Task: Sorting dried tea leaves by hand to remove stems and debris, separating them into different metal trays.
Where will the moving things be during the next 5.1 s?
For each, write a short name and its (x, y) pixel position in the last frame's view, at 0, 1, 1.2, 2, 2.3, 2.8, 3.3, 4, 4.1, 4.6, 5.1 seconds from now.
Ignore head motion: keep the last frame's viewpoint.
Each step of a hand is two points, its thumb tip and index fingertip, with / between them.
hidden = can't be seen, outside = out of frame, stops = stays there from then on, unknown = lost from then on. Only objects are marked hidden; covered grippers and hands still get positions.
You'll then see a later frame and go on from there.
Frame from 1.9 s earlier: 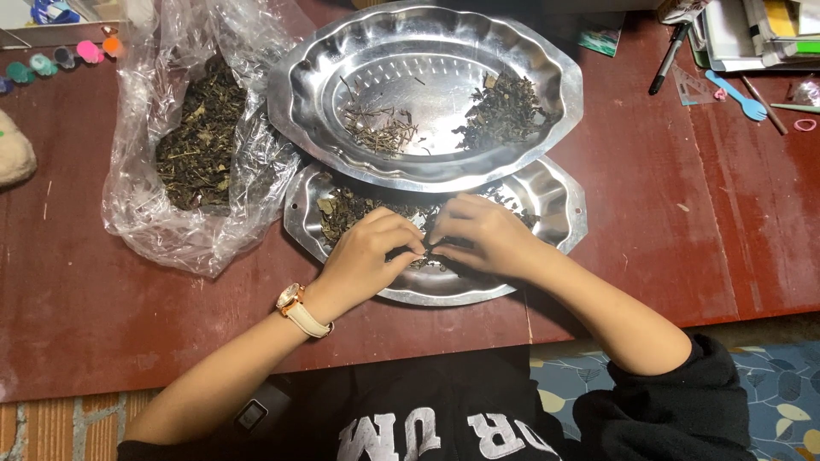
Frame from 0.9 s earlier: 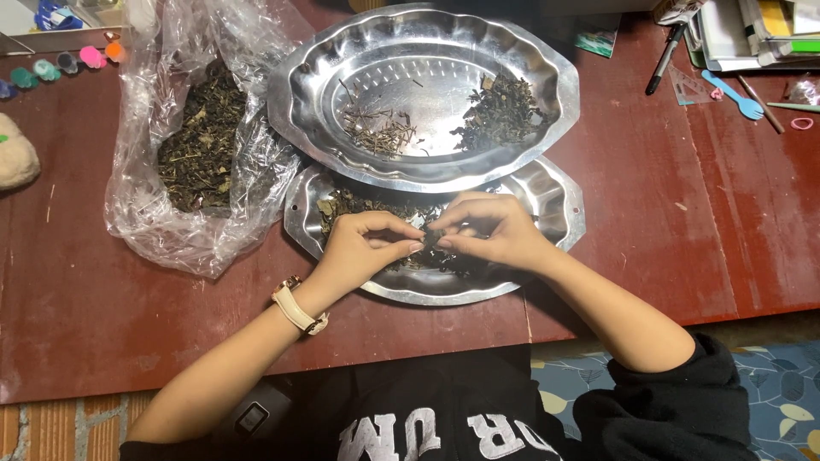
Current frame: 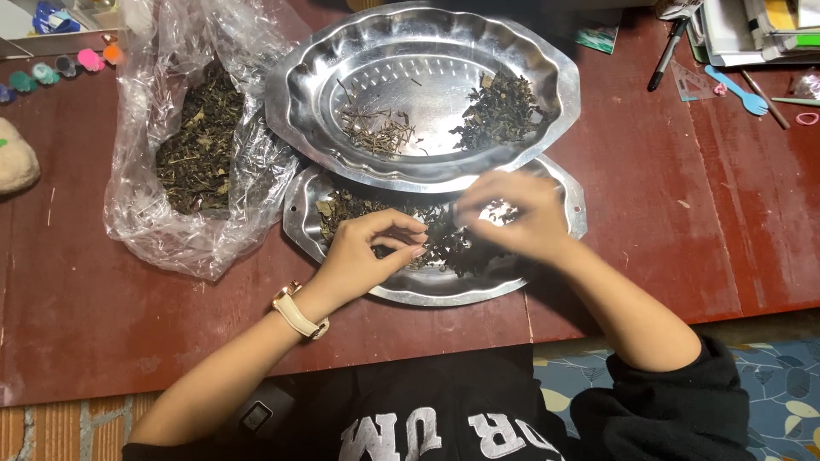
small curled dried tea leaf: hidden hidden hidden (433, 241) (430, 246) (424, 252) (464, 216) hidden hidden hidden hidden
left hand: (421, 253)/(425, 228) (419, 245)/(423, 238) (409, 230)/(416, 212) (416, 245)/(421, 224) (415, 251)/(419, 228) (417, 256)/(418, 234) (412, 242)/(419, 234) (418, 269)/(418, 266) (414, 265)/(416, 265) (414, 246)/(413, 228) (418, 251)/(418, 229)
right hand: (457, 219)/(456, 210) (433, 261)/(440, 241) (440, 257)/(438, 246) (439, 247)/(429, 230) (436, 254)/(428, 236) (427, 262)/(421, 249) (460, 212)/(466, 212) (499, 153)/(501, 151) (480, 177)/(482, 175) (426, 259)/(424, 248) (427, 254)/(424, 243)

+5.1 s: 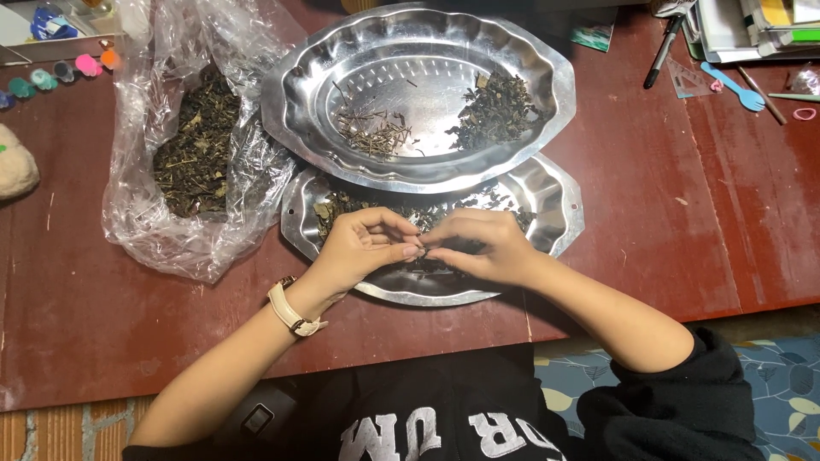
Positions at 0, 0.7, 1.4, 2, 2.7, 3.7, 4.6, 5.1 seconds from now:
left hand: (417, 250)/(416, 228) (416, 253)/(416, 231) (418, 251)/(423, 247) (413, 256)/(420, 256) (418, 247)/(421, 244) (420, 251)/(426, 259) (413, 261)/(414, 253) (409, 246)/(419, 244)
right hand: (426, 253)/(423, 242) (433, 244)/(434, 244) (429, 248)/(437, 249) (427, 253)/(436, 253) (433, 241)/(440, 245) (425, 250)/(422, 245) (442, 243)/(447, 232) (458, 255)/(447, 239)

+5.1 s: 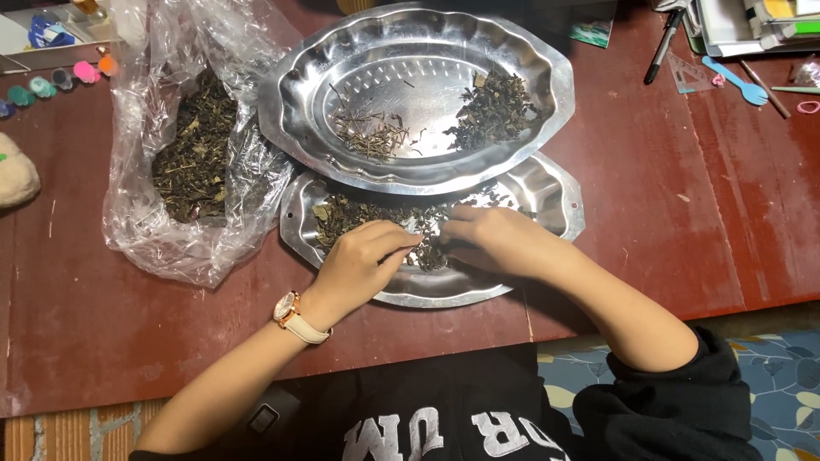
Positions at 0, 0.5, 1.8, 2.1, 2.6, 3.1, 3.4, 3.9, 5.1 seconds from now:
narrow dark dried tea leaf: hidden (426, 233) (429, 243) (430, 247) (424, 252) hidden hidden hidden hidden
left hand: (407, 247)/(418, 245) (408, 241)/(415, 224) (420, 258)/(422, 231) (421, 257)/(422, 233) (422, 263)/(422, 226) (417, 260)/(419, 249) (412, 262)/(414, 251) (409, 244)/(419, 233) (414, 248)/(420, 231)
right hand: (457, 255)/(446, 239) (439, 245)/(432, 232) (436, 250)/(436, 236) (436, 254)/(437, 242) (428, 258)/(419, 249) (512, 141)/(507, 125) (447, 258)/(450, 232) (442, 247)/(434, 242) (445, 249)/(429, 228)

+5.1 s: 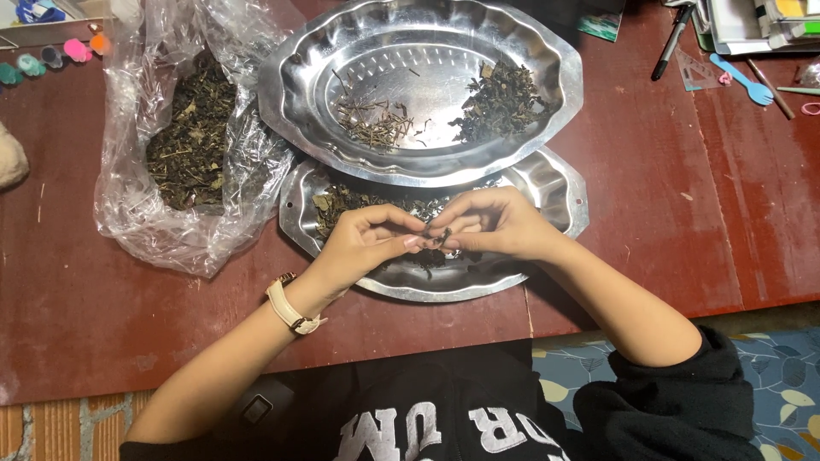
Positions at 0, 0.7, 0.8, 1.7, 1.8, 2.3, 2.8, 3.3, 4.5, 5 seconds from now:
small dark dried tea leaf: (439, 238) (458, 218) hidden hidden hidden hidden hidden hidden hidden hidden
small dark dried tea leaf: hidden hidden hidden hidden hidden hidden (441, 246) (423, 246) hidden hidden
left hand: (416, 242)/(423, 225) (424, 261)/(430, 246) (427, 263)/(433, 258) (413, 246)/(421, 243) (410, 242)/(418, 235) (417, 243)/(419, 219) (415, 248)/(411, 224) (417, 250)/(412, 229) (423, 246)/(428, 237) (426, 255)/(422, 248)
right hand: (448, 244)/(432, 222) (461, 221)/(460, 200) (477, 177)/(484, 160) (451, 248)/(449, 233) (455, 250)/(447, 239) (462, 244)/(458, 233) (447, 251)/(441, 245) (429, 256)/(422, 236) (490, 183)/(498, 172) (507, 210)/(500, 192)

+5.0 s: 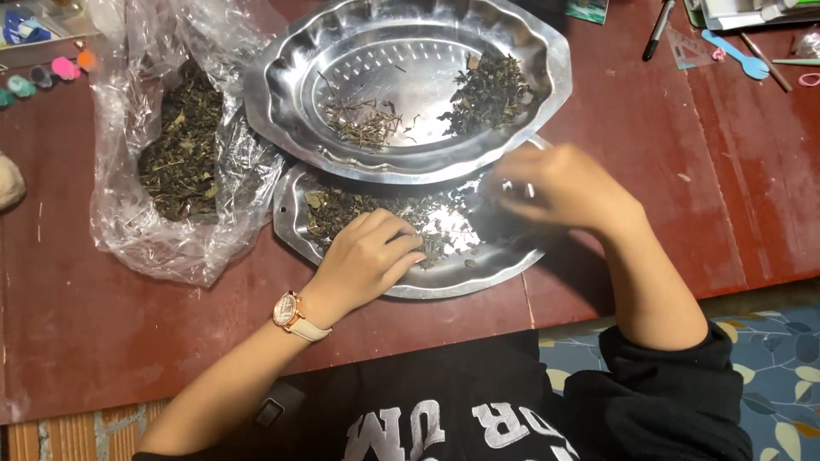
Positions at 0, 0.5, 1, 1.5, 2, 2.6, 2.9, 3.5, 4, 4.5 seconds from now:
broad olive-green dried tea leaf: hidden hidden hidden hidden (431, 237) (423, 230) (425, 246) (522, 97) stops
left hand: (422, 252)/(418, 245) (424, 261)/(416, 252) (416, 241)/(412, 240) (415, 241)/(412, 242) (419, 250)/(421, 223) (415, 245)/(415, 226) (414, 258)/(414, 221) (423, 253)/(424, 242) (417, 253)/(422, 234) (406, 245)/(408, 249)
right hand: (500, 202)/(492, 184) (483, 250)/(482, 198) (464, 236)/(435, 213) (434, 243)/(435, 233) (439, 234)/(426, 220) (433, 228)/(426, 221) (427, 256)/(422, 239) (517, 112)/(527, 92) (447, 229)/(445, 224) (439, 227)/(425, 214)

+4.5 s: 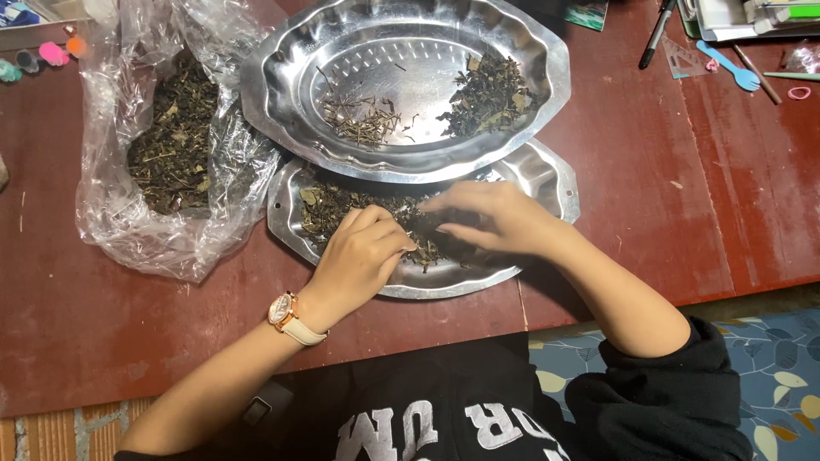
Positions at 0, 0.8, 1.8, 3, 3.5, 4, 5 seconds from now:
left hand: (404, 246)/(405, 250) (404, 232)/(398, 211) (416, 264)/(431, 262) (405, 258)/(422, 252) stops
right hand: (438, 229)/(424, 216) (420, 249)/(411, 237) (464, 236)/(465, 230) (466, 238)/(451, 231) (463, 232)/(466, 214) (455, 240)/(455, 232) (455, 232)/(467, 229)

